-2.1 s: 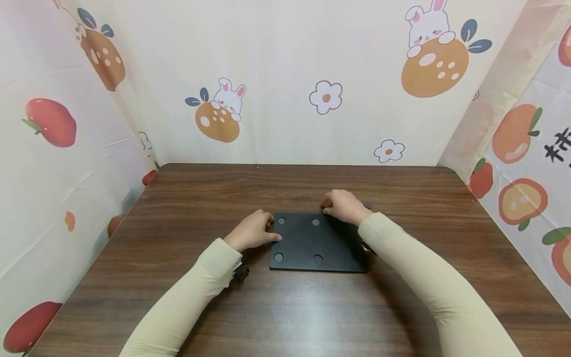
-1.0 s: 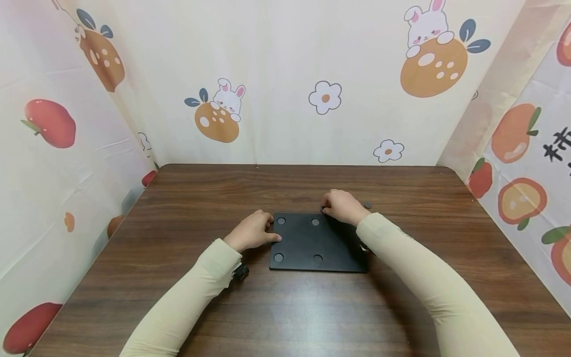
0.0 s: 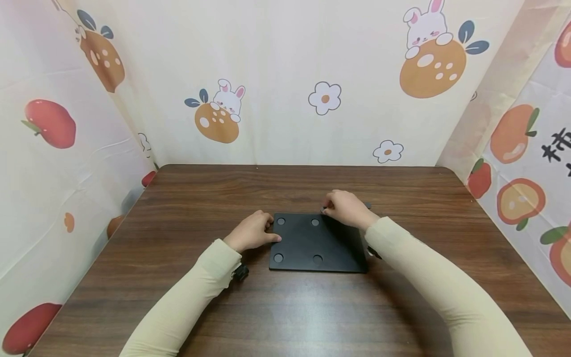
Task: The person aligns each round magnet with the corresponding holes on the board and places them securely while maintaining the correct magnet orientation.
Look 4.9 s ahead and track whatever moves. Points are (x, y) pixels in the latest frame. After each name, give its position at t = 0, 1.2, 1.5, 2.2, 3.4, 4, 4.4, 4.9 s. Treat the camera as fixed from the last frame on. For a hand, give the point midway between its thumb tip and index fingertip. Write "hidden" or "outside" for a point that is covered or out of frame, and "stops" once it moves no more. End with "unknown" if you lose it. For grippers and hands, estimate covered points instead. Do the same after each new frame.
round gray magnet: (323, 211) (319, 229) (318, 237) (317, 254) (316, 259) stops
right hand: (325, 212) (321, 233) (321, 241) (318, 258) (318, 263) unknown

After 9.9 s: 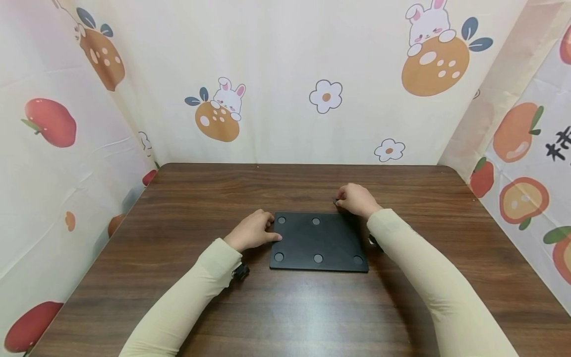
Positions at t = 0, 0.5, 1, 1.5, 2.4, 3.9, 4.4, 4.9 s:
round gray magnet: (336, 201) (338, 202) (344, 203) (349, 206) (352, 216) (350, 222) stops
right hand: (339, 202) (341, 202) (347, 202) (351, 207) (354, 218) (352, 224) (352, 223) (356, 212)

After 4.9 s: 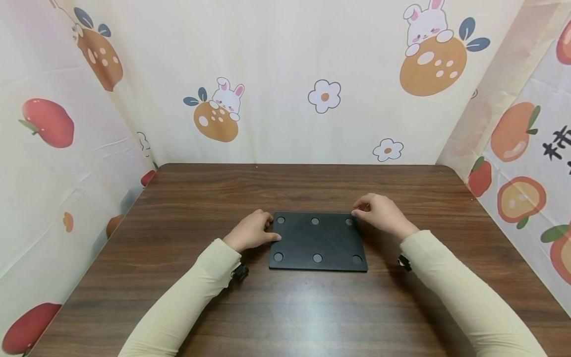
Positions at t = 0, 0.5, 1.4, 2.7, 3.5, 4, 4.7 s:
round gray magnet: hidden hidden (367, 205) (367, 205) (366, 209) (363, 217) (359, 232)
right hand: (355, 212) (364, 203) (369, 202) (370, 207) (370, 210) (366, 219) (362, 234)

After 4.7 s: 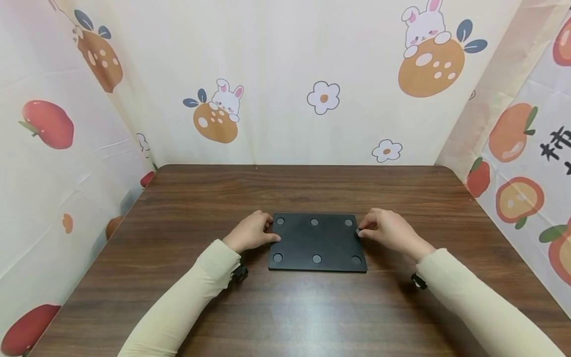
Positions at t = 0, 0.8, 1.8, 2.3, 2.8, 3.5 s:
round gray magnet: (359, 232) (358, 253) (356, 259) stops
right hand: (361, 234) (360, 256) (358, 264) stops

